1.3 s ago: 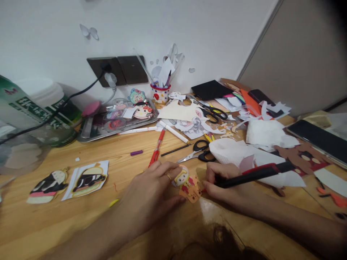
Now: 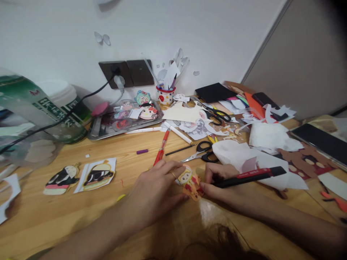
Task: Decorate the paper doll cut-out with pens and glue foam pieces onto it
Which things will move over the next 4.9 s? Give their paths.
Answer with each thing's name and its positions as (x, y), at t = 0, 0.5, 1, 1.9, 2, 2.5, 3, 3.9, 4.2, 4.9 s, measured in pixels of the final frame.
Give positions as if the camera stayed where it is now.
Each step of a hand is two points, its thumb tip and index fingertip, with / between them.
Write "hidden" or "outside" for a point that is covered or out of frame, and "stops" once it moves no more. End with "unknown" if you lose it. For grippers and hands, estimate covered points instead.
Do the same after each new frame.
orange paper doll cut-out: (190, 182) (190, 182) (190, 182) (190, 182) (191, 182) (190, 183) (194, 186) (197, 170) (196, 171) (193, 171)
black and red marker pen: (245, 178) (245, 177) (244, 177) (244, 176) (244, 174) (254, 164) (239, 175) (245, 176) (247, 178) (245, 168)
left hand: (186, 195)/(190, 169) (186, 195)/(190, 169) (185, 193)/(190, 168) (185, 194)/(190, 169) (185, 194)/(190, 169) (186, 194)/(189, 168) (187, 197)/(193, 172) (189, 189)/(189, 166) (192, 193)/(188, 171) (195, 190)/(188, 178)
right hand: (200, 183)/(211, 189) (201, 183)/(213, 189) (203, 186)/(214, 191) (204, 186)/(216, 190) (206, 187)/(217, 191) (210, 159)/(216, 168) (207, 172)/(201, 166) (214, 169)/(212, 159) (214, 170)/(211, 160) (216, 161)/(208, 157)

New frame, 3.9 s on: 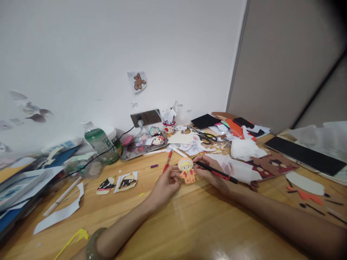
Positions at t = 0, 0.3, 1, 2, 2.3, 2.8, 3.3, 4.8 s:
orange paper doll cut-out: (187, 170) (186, 171) (184, 171) (184, 186) stops
left hand: (182, 183)/(182, 170) (184, 185)/(182, 174) (185, 182)/(182, 177) (182, 187)/(185, 178) (181, 186)/(187, 181) stops
right hand: (196, 169)/(194, 163) (195, 169)/(194, 163) (197, 164)/(193, 162) (193, 172)/(196, 179) (192, 178)/(197, 178) (194, 178)/(198, 179) (195, 179)/(199, 180) (196, 181)/(199, 181)

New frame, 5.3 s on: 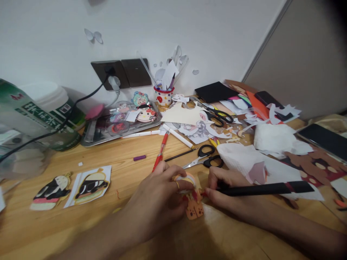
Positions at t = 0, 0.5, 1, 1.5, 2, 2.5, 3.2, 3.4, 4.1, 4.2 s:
black and red marker pen: (257, 190) (257, 190) (258, 188) (259, 190) (259, 190) (268, 171) (267, 200) (264, 202) stops
left hand: (184, 200)/(198, 194) (183, 198)/(199, 193) (183, 198)/(198, 193) (183, 199)/(196, 194) (183, 199)/(198, 192) (186, 193)/(197, 194) (194, 207)/(197, 190) stops
right hand: (208, 191)/(217, 195) (208, 192)/(217, 197) (210, 191)/(220, 195) (208, 188)/(217, 193) (207, 188)/(215, 193) (214, 164)/(225, 174) (208, 200)/(225, 207) (207, 206)/(221, 212) stops

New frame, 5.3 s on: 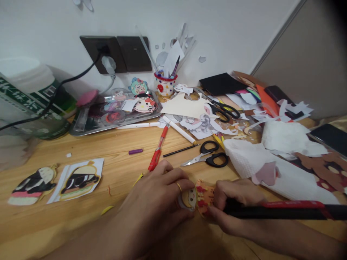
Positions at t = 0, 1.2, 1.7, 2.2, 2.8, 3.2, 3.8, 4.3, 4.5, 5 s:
black and red marker pen: (277, 212) (277, 210) (280, 209) (281, 207) (278, 210) (278, 210) (279, 211) (281, 207) (280, 208) (280, 203)

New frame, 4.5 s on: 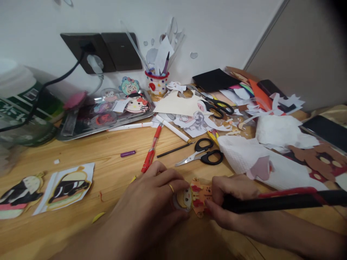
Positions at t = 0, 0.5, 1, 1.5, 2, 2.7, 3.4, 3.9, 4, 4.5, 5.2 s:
orange paper doll cut-out: (192, 197) (192, 197) (190, 196) (190, 196) (190, 195) (191, 195) (190, 194) (190, 193) (190, 194) (192, 195) (200, 183)
black and red marker pen: (274, 203) (274, 199) (284, 187) (278, 178) (269, 182) (264, 185) (270, 182) (266, 170) (264, 168) (268, 183) (274, 188)
left hand: (187, 209)/(193, 190) (187, 207)/(192, 191) (170, 192)/(197, 178) (188, 227)/(187, 167) (190, 224)/(186, 165) (190, 217)/(190, 172) (189, 218)/(188, 171) (189, 217)/(184, 167) (190, 217)/(185, 167) (190, 216)/(188, 171) (183, 198)/(185, 159)
right hand: (208, 203)/(221, 213) (206, 201)/(222, 211) (226, 169)/(235, 174) (216, 175)/(220, 178) (217, 183)/(224, 186) (215, 184)/(223, 190) (218, 181)/(226, 187) (214, 171)/(223, 174) (214, 167)/(223, 170) (218, 162)/(212, 157) (217, 165)/(212, 154)

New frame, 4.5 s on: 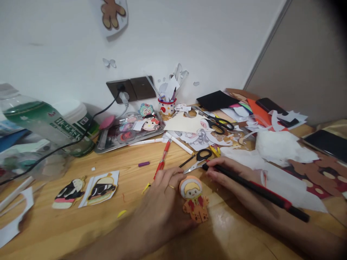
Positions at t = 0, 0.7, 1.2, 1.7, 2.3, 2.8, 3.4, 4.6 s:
orange paper doll cut-out: (194, 200) (199, 188) (201, 179) (200, 184) (191, 176) (174, 169) (189, 185) (187, 186)
black and red marker pen: (252, 188) (255, 191) (264, 194) (267, 203) (260, 206) (221, 225) (219, 241) (219, 241)
left hand: (194, 219)/(190, 178) (187, 201)/(187, 168) (197, 201)/(192, 185) (199, 200)/(193, 196) (187, 193)/(184, 192) (171, 187)/(171, 185) (184, 205)/(184, 199) (182, 198)/(180, 191)
right hand: (214, 171)/(210, 167) (212, 174)/(209, 165) (217, 165)/(217, 158) (217, 171)/(216, 161) (217, 177)/(212, 169) (210, 195)/(193, 192) (206, 198)/(200, 197) (201, 193)/(199, 198)

